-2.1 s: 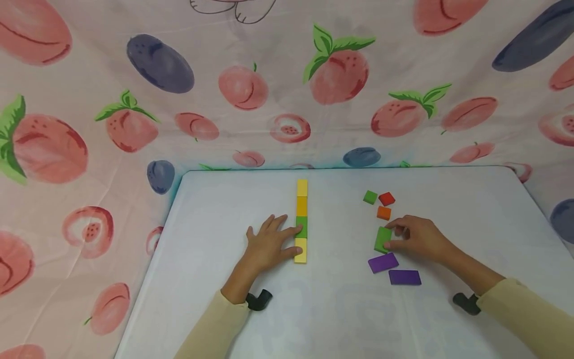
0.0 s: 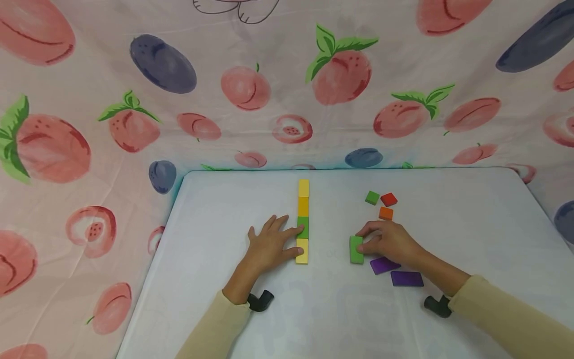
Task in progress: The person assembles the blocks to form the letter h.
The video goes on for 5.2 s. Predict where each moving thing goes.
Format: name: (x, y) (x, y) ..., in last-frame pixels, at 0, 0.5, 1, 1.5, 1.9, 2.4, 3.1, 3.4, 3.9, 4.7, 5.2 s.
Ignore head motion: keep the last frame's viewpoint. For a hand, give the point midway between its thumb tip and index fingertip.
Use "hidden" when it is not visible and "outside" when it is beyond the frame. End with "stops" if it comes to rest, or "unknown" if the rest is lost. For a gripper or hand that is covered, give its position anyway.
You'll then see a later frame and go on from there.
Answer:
right hand: (358, 244) (357, 244) (357, 245) (356, 244) (357, 245) (357, 246) (357, 245) (363, 243) (378, 256) (380, 263) (381, 263)

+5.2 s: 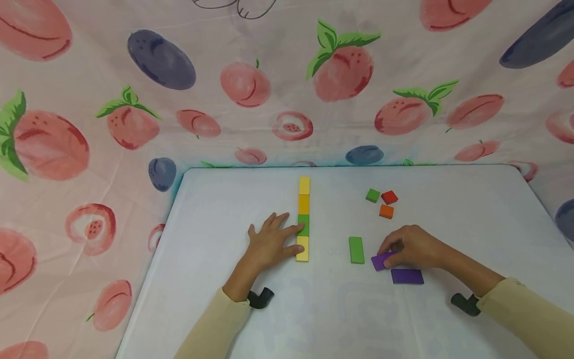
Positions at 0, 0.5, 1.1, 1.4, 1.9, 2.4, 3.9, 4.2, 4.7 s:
purple rectangular block: (385, 261) (386, 252) (380, 238) (376, 234) (368, 224) (361, 221) (355, 225) stops
right hand: (381, 261) (379, 246) (376, 231) (372, 227) (368, 219) (363, 214) (358, 218) stops

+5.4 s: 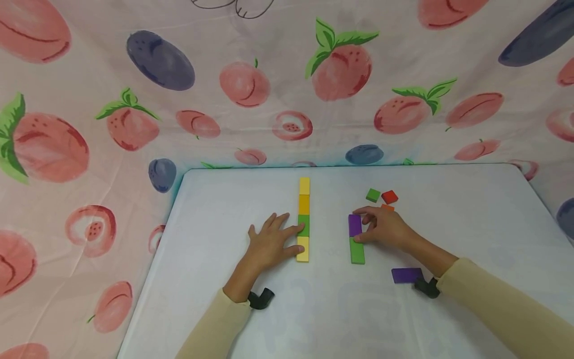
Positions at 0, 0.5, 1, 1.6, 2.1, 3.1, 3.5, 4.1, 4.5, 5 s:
purple rectangular block: (407, 275) (407, 275) (407, 275) (407, 275) (407, 275) (407, 275) (408, 276) (402, 264) (393, 253) (378, 231)
right hand: (354, 226) (354, 227) (355, 228) (355, 227) (357, 225) (391, 262) (392, 272) (388, 262) (383, 246) (369, 223)

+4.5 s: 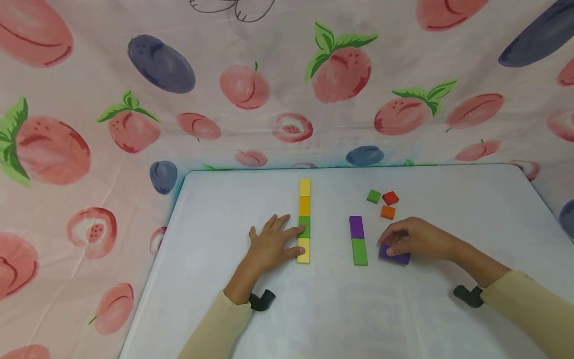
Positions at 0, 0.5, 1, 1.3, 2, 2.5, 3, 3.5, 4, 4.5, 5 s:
purple rectangular block: (394, 254) (379, 232) (361, 209) (355, 202) (337, 188) (327, 196) (324, 196) stops
right hand: (383, 248) (369, 224) (356, 200) (348, 193) (335, 185) (327, 190) (326, 190) (327, 194) (330, 193) stops

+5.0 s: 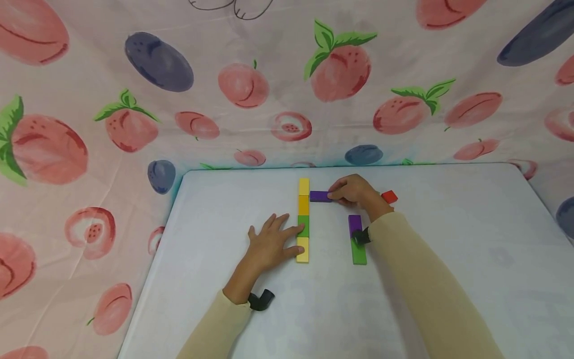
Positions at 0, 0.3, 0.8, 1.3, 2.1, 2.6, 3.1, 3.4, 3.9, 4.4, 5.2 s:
right hand: (330, 195) (330, 195) (330, 195) (330, 195) (330, 194) (337, 184) (364, 175) (374, 182) (376, 192) stops

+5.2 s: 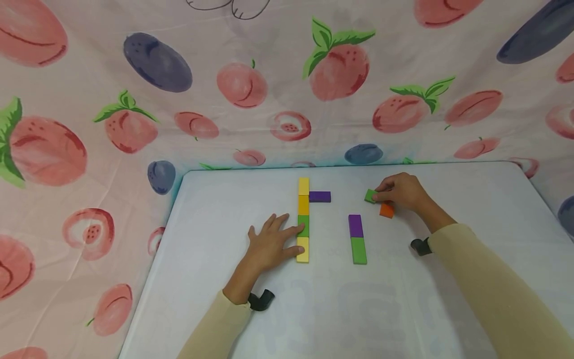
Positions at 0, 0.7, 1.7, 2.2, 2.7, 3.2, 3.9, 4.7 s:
small green square block: (370, 196) (357, 195) (338, 197) stops
right hand: (375, 196) (359, 191) (341, 194) stops

